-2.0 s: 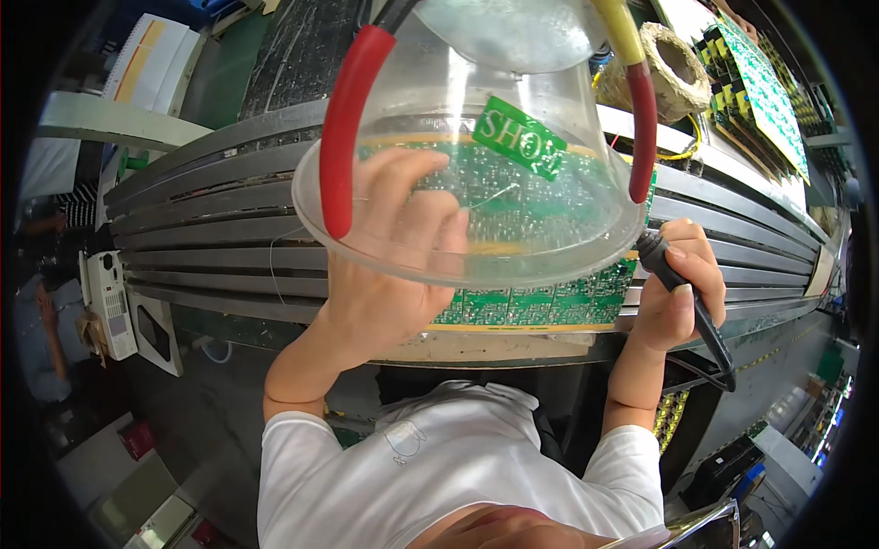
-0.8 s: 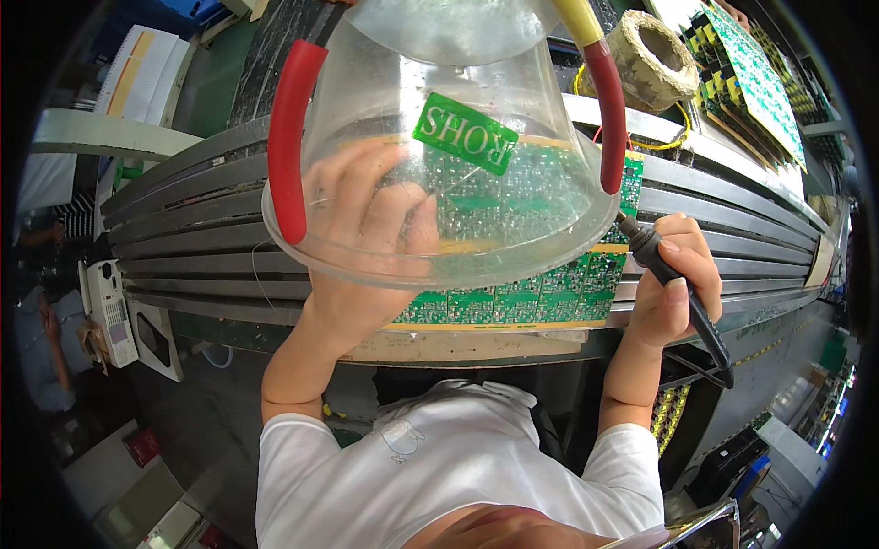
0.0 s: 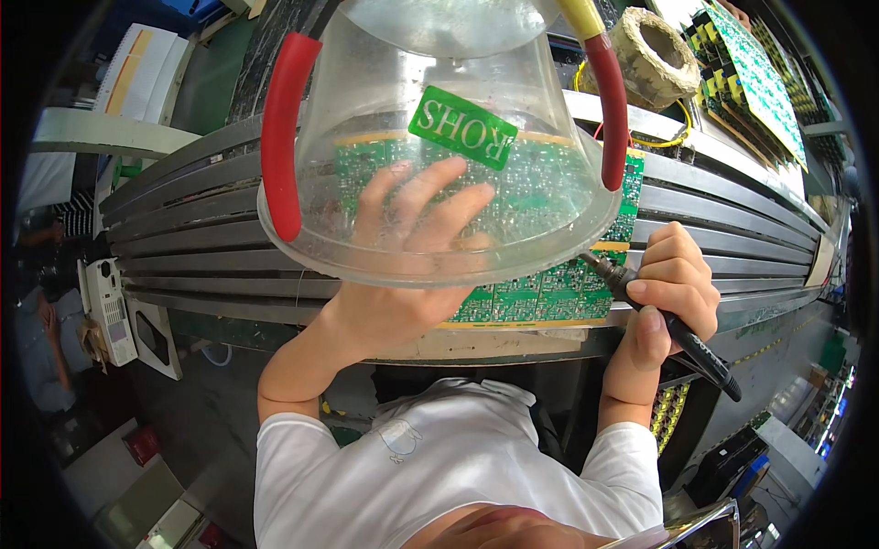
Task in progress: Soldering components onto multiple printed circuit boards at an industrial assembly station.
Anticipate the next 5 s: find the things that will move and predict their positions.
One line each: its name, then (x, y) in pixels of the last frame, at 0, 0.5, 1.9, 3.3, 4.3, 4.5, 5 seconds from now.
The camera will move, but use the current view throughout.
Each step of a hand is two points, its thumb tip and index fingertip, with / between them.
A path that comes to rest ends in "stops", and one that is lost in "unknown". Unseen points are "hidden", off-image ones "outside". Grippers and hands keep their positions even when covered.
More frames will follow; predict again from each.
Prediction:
green circuit board panel with yellow edges: (483, 242) (495, 241) (521, 243) stops
black soldering iron: (652, 305) (649, 311) (652, 299) (609, 293) (642, 282) (645, 272) (764, 265)
thin silver solder wire: (448, 218) (456, 236) (448, 209) (436, 182) (414, 187) (418, 180) (401, 198)
left hand: (470, 254)/(475, 251) (437, 242)/(440, 235) (432, 227)/(426, 220) (416, 203)/(433, 181) (390, 204)/(396, 194) (392, 194)/(400, 182) (388, 210)/(393, 197)
right hand: (636, 313)/(627, 294) (633, 324)/(626, 298) (648, 322)/(642, 281) (558, 287)/(574, 248) (644, 314)/(637, 268) (650, 315)/(640, 262) (787, 286)/(761, 255)

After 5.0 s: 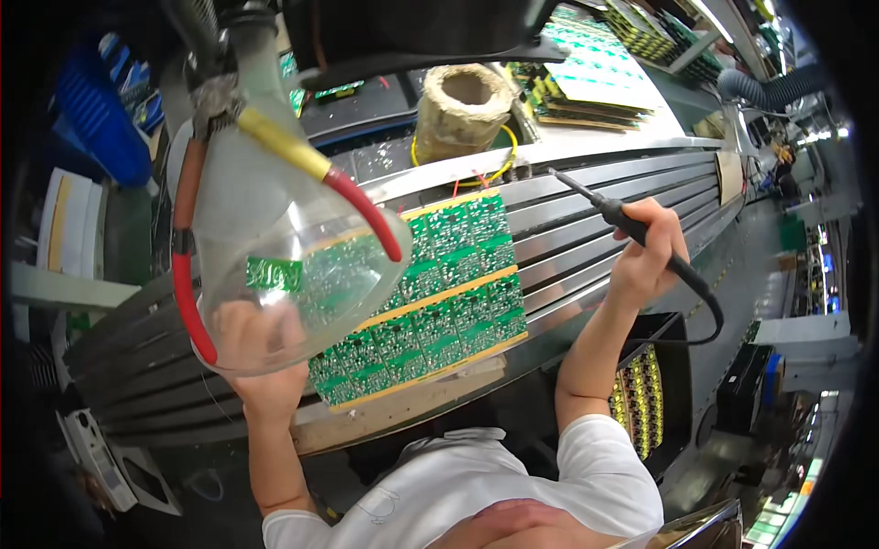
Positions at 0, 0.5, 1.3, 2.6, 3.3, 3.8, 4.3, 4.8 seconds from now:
black soldering iron: (629, 224) (559, 177) (554, 172) stops
thin silver solder wire: (295, 310) (230, 408) (221, 406) (224, 394) (220, 386) (215, 392) (307, 334) (304, 335)
left hand: (290, 322)/(287, 312) (285, 317)/(286, 309) (288, 324)/(290, 314) (306, 312)/(306, 304) (306, 313)/(309, 303) (296, 313)/(298, 302) (309, 312)/(300, 337) (308, 309)/(295, 339)
right hand: (667, 226)/(628, 216) (532, 173)/(543, 166) (567, 103)/(568, 92) (553, 89)/(558, 67) (555, 80)/(552, 73) (502, 4)/outside (565, 372)/(587, 370) (454, 368)/(448, 367)

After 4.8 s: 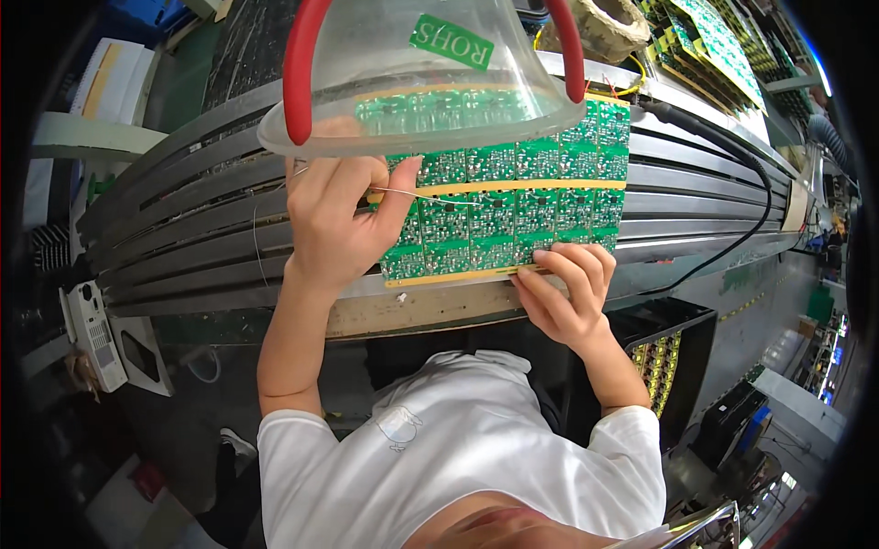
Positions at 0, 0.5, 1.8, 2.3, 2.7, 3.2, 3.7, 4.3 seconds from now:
green circuit board panel with yellow edges: (497, 185) (494, 184) (499, 177) (500, 179) (500, 178) (498, 183) (499, 187) (507, 168)
thin silver solder wire: (385, 189) (383, 190) (404, 192) (425, 215) (423, 216) (422, 222) (431, 218) (389, 312)
left hand: (396, 162)/(375, 190) (391, 164)/(372, 191) (412, 168)/(387, 197) (434, 191)/(410, 215) (437, 190)/(412, 215) (432, 196)/(408, 221) (437, 199)/(417, 217) (404, 254)/(361, 281)
right hand: (524, 274)/(523, 269) (489, 285)/(481, 269) (510, 292)/(518, 273) (510, 286)/(508, 275) (513, 283)/(509, 270) (514, 287)/(510, 277) (508, 278)/(503, 271) (549, 273)/(564, 263)

